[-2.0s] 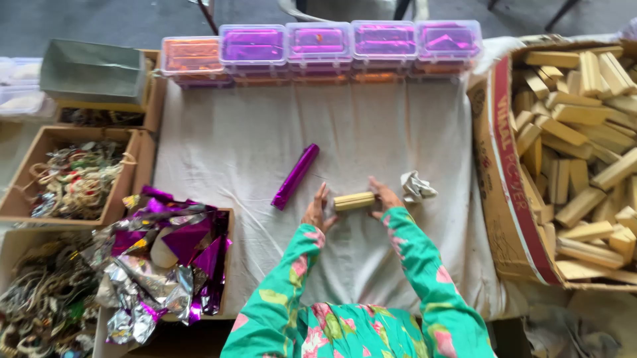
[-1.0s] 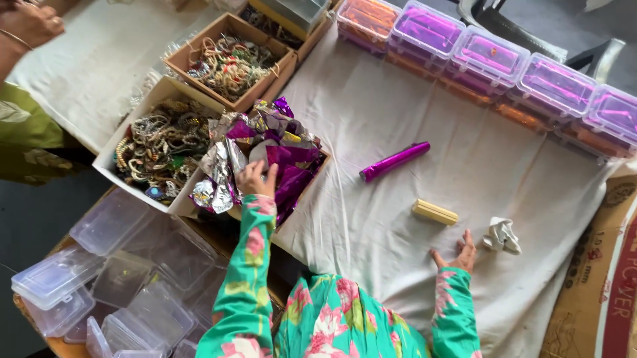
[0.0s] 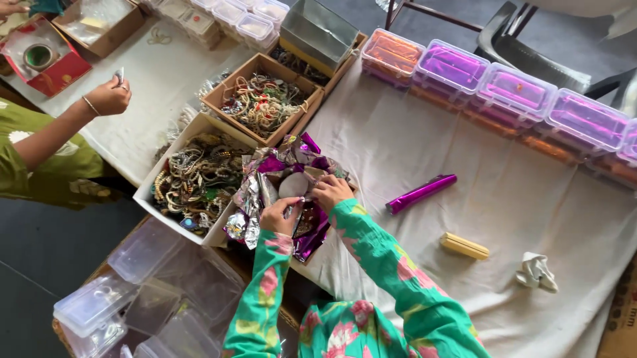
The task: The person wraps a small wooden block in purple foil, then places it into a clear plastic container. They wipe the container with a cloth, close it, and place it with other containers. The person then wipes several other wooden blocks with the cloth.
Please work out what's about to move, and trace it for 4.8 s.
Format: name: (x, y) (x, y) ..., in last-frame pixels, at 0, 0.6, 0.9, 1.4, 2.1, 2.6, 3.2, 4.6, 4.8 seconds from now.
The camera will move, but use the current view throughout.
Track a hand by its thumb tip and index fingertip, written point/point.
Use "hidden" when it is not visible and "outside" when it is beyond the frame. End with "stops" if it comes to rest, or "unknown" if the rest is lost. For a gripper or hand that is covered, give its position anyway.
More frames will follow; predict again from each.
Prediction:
purple and silver foil sheet: (311, 194) (318, 187) (346, 183) (432, 240) (444, 258) (458, 252) (429, 240) (468, 230) (466, 229)
smooth oval stone: (293, 186) (293, 182) (290, 181) (306, 185) stops
left hand: (298, 204)/(295, 200) (298, 196)/(294, 170) (296, 193)/(291, 167) (398, 213)/(399, 194) (456, 243)/(449, 236) (442, 251)/(461, 225) (425, 274)/(441, 262) (459, 307)/(475, 279) (445, 299)/(463, 272)
right hand: (316, 202)/(307, 192) (322, 199)/(323, 194) (376, 198)/(376, 192) (458, 255)/(461, 250) (455, 283)/(459, 267) (472, 273)/(480, 268) (470, 259)/(473, 239) (470, 267)/(474, 247) (471, 270)/(473, 249)

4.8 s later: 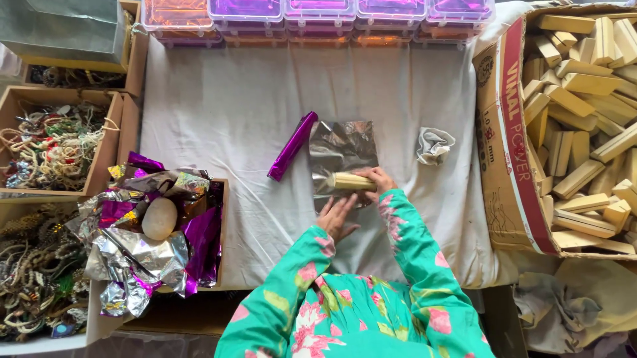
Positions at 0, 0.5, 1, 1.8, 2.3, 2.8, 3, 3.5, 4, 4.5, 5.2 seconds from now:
left hand: (357, 230)/(359, 200) (340, 204)/(338, 178) (341, 199)/(335, 180) (340, 195)/(336, 176) (348, 202)/(350, 183) (344, 194)/(349, 181) (345, 194)/(348, 179) (355, 192)/(352, 183) (345, 192)/(349, 177) (348, 196)/(350, 175) (337, 195)/(341, 177)
right hand: (365, 193)/(357, 174) (360, 204)/(353, 179) (367, 198)/(366, 177) (366, 197)/(365, 177) (359, 200)/(364, 172) (359, 195)/(362, 176) (358, 194)/(360, 176) (357, 192)/(358, 177) (352, 197)/(352, 177) (359, 193)/(354, 174) (359, 194)/(355, 175)

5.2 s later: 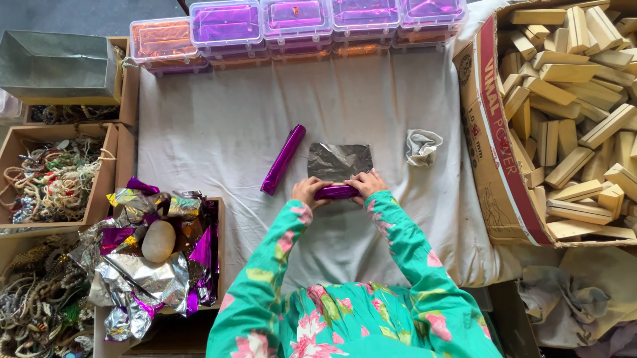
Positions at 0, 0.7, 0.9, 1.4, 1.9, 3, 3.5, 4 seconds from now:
purple and silver foil sheet: (339, 171) (340, 171) (341, 172) (340, 173) (338, 174) (343, 177) (346, 179) (347, 186)
left hand: (330, 203)/(332, 185) (336, 197)/(337, 179) (337, 195)/(338, 175) (333, 202)/(336, 176) (332, 200)/(335, 173) (336, 180)/(333, 168) (337, 185)/(337, 169) (336, 186)/(337, 183)
right hand: (352, 201)/(346, 182) (353, 197)/(348, 178) (350, 193)/(348, 175) (349, 193)/(346, 175) (351, 198)/(346, 176) (352, 197)/(350, 175) (350, 193)/(355, 161) (361, 189)/(353, 176)

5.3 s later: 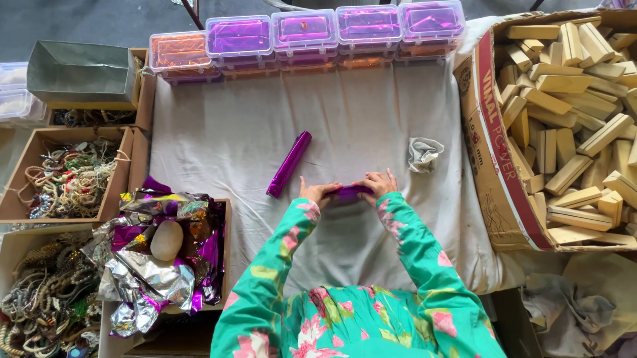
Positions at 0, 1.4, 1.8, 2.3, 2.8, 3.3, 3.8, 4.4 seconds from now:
purple and silver foil sheet: (348, 192) (349, 185) (349, 183) (334, 179) (314, 169) (312, 162) (310, 164) (306, 161)
left hand: (336, 197)/(342, 185) (334, 186)/(342, 176) (333, 186)/(341, 175) (329, 198)/(322, 176) (310, 190)/(299, 171) (308, 182)/(298, 170) (307, 188)/(298, 168) (304, 181)/(294, 164)
right hand: (358, 197)/(354, 184) (362, 183)/(372, 172) (367, 183)/(375, 171) (367, 186)/(375, 171) (365, 192)/(375, 171) stops

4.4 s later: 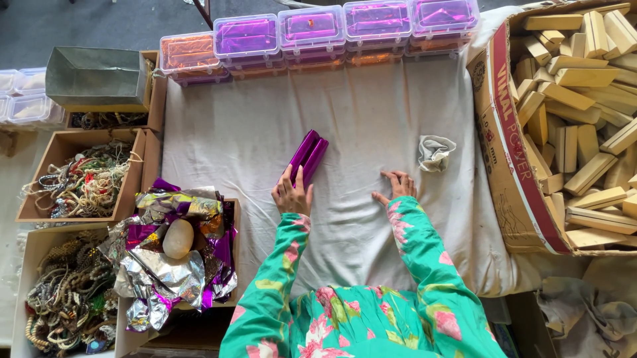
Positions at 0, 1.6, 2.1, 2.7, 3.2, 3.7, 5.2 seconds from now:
crumpled white cloth: (435, 153) (434, 153) (435, 152) (417, 176) (441, 207) (473, 194) (385, 185)
clear plastic hinged container: hidden hidden hidden (243, 239) (391, 196) (394, 198) (375, 162)
right hand: (373, 196)/(384, 172) (426, 168)/(423, 158) (430, 170)/(425, 160) (421, 189)/(420, 182) (437, 213)/(439, 203) (479, 203)/(484, 196) (390, 200)/(381, 196)

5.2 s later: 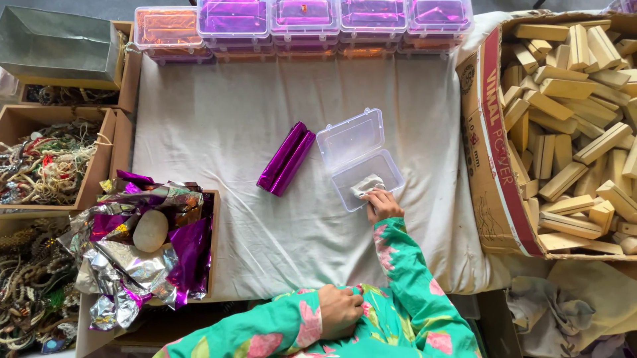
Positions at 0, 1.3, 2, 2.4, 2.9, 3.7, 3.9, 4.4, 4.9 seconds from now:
crumpled white cloth: (367, 186) (368, 169) (342, 175) (343, 176) (354, 186) (357, 174) (334, 176) (340, 178) (337, 173)
left hand: (353, 323)/(353, 315) (345, 210)/(334, 185) (343, 211)/(331, 183) (342, 207)/(327, 182) stops
right hand: (370, 201)/(363, 197) (364, 183)/(362, 172) (342, 190)/(340, 184) (350, 185)/(340, 175) (357, 204)/(352, 201) (357, 181)/(357, 175) (330, 188)/(330, 181) (342, 190)/(336, 188) (340, 182)/(334, 175)

